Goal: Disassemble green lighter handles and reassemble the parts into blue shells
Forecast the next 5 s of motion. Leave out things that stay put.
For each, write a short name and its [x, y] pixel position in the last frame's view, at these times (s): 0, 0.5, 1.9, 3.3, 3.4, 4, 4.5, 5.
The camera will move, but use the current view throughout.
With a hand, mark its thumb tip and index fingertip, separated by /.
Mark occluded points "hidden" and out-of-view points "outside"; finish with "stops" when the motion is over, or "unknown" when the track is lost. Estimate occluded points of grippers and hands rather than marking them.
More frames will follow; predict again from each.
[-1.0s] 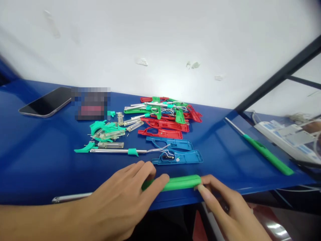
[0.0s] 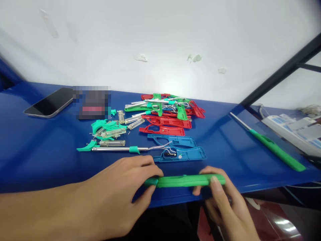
green handle shell half (slotted cover): [187, 179] [184, 181] [181, 183] [186, 180] [186, 180] [184, 178] stops
green handle shell half (base): [187, 184] [184, 186] [182, 189] [183, 189] [183, 189] [181, 187] [181, 187] [179, 190]
metal lighter tube with wires and igniter: [84, 185] [94, 178] [101, 174] [87, 183] [85, 184] [85, 182] [86, 181] [88, 180]
left hand: [151, 181]/[163, 183] [146, 181]/[154, 180] [138, 194]/[158, 175] [156, 181]/[162, 185] [155, 179]/[161, 184] [152, 177]/[157, 183] [155, 177]/[157, 183] [151, 175]/[155, 185]
right hand: [209, 174]/[201, 173] [204, 179]/[195, 175] [200, 185]/[189, 182] [207, 178]/[198, 169] [206, 180]/[197, 168] [210, 178]/[199, 161] [214, 175]/[196, 164] [212, 181]/[194, 168]

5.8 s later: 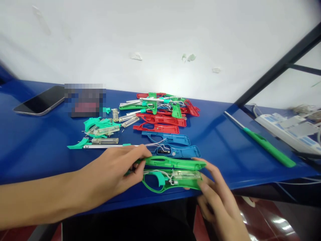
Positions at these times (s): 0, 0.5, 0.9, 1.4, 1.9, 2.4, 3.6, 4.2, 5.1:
green handle shell half (slotted cover): [172, 163] [166, 149] [158, 121] [162, 127] stops
metal lighter tube with wires and igniter: [100, 181] [111, 183] [110, 182] [135, 175] [141, 171] [67, 167] [80, 154] [79, 150] [64, 139]
teal lighter trigger: [159, 177] [159, 180] [159, 180] [160, 177] [161, 177] [160, 178] [160, 178] [161, 173] [163, 162]
left hand: [141, 161]/[150, 161] [143, 137]/[147, 138] [141, 115]/[144, 109] [144, 177]/[147, 171] [128, 170]/[141, 173] [143, 170]/[141, 175] [145, 167]/[146, 170] [145, 167]/[147, 168] [136, 155]/[141, 155]
right hand: [198, 175]/[193, 161] [194, 179]/[188, 164] [189, 178]/[186, 161] [189, 181]/[186, 168] [188, 181]/[187, 169] [188, 181]/[186, 170] [188, 184]/[185, 170] [187, 182]/[186, 168] [186, 182]/[181, 170]

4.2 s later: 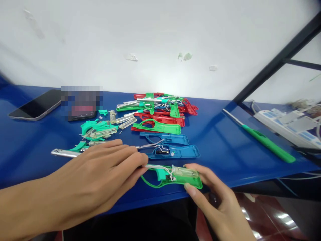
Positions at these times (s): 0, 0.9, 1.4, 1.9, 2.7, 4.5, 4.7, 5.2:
green handle shell half (base): [171, 180] [166, 179] [223, 156] [210, 136] stops
metal lighter tube with wires and igniter: [73, 154] [54, 144] hidden hidden [81, 91] [63, 76] [83, 84] [87, 87]
clear lighter fuel tank: [185, 173] [178, 173] hidden hidden [144, 118] [159, 154] [177, 151] [156, 136]
teal lighter trigger: [160, 173] [159, 163] hidden hidden [139, 112] [125, 138] stops
screwdriver with clear purple and red handle: hidden [210, 195] [286, 189] [259, 177] [223, 132] stops
left hand: [142, 169]/[144, 169] [132, 157]/[138, 157] unknown
right hand: [186, 182]/[185, 168] [185, 182]/[180, 170] [238, 164]/[235, 152] [256, 137]/[248, 131] [240, 126]/[233, 125] [147, 154]/[143, 152] [166, 150]/[167, 146] [148, 134]/[153, 149]

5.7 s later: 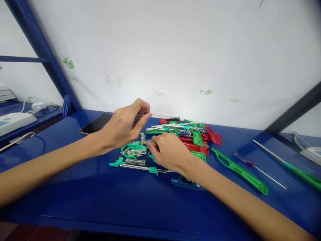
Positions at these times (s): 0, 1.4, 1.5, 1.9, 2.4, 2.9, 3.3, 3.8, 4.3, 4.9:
green handle shell half (base): [241, 171] [241, 171] [241, 171] [241, 171] [241, 171] [241, 171] [241, 171] [241, 171] [241, 171] [247, 170]
metal lighter tube with wires and igniter: [140, 116] [163, 148] [170, 160] [163, 167] [162, 167] [165, 168] [161, 171] [157, 163] [158, 162] [189, 123]
left hand: [148, 115]/[147, 116] [168, 148]/[162, 148] [174, 163]/[169, 160] [178, 177]/[175, 167] [178, 177]/[175, 162] [178, 181]/[178, 163] [182, 180]/[182, 163] [180, 170]/[176, 156] [178, 168]/[171, 165] [196, 126]/[191, 122]
right hand: [146, 142]/[155, 153] [195, 142]/[185, 144] [184, 163]/[177, 160] [176, 171]/[174, 172] [176, 169]/[174, 171] [178, 170]/[172, 173] [179, 172]/[171, 174] [191, 173]/[192, 151] unknown

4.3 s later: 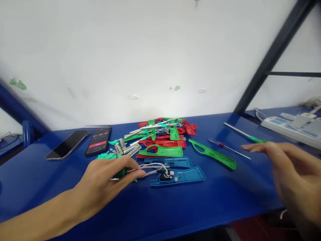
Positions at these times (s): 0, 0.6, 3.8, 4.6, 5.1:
green handle shell half (base): [214, 155] [218, 154] [209, 148] stops
metal lighter tube with wires and igniter: [121, 173] [162, 122] hidden hidden hidden
screwdriver with clear purple and red handle: [227, 148] [227, 148] [215, 181] [212, 173] [216, 178]
whole green long-neck lighter: [255, 139] [255, 139] [178, 198] [179, 200] [177, 201]
left hand: [143, 172]/[138, 171] [168, 124]/[164, 121] [157, 221]/[172, 202] [160, 226]/[173, 206] unknown

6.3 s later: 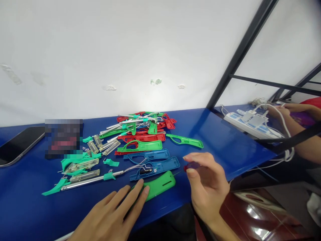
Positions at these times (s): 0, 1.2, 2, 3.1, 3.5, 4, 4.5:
screwdriver with clear purple and red handle: [185, 169] [187, 166] [185, 169] [186, 172] [192, 176] [190, 174] [186, 176]
left hand: [134, 211]/[152, 193] [122, 213]/[152, 195] [121, 214]/[153, 195] [121, 214]/[153, 196] [122, 213]/[153, 195] [123, 215]/[153, 196] [122, 216]/[153, 197]
right hand: [189, 166]/[192, 161] [181, 164]/[199, 143] [191, 169]/[199, 152] [190, 172]/[208, 154] [184, 171]/[209, 166] [191, 170]/[211, 168] [185, 173]/[204, 167]

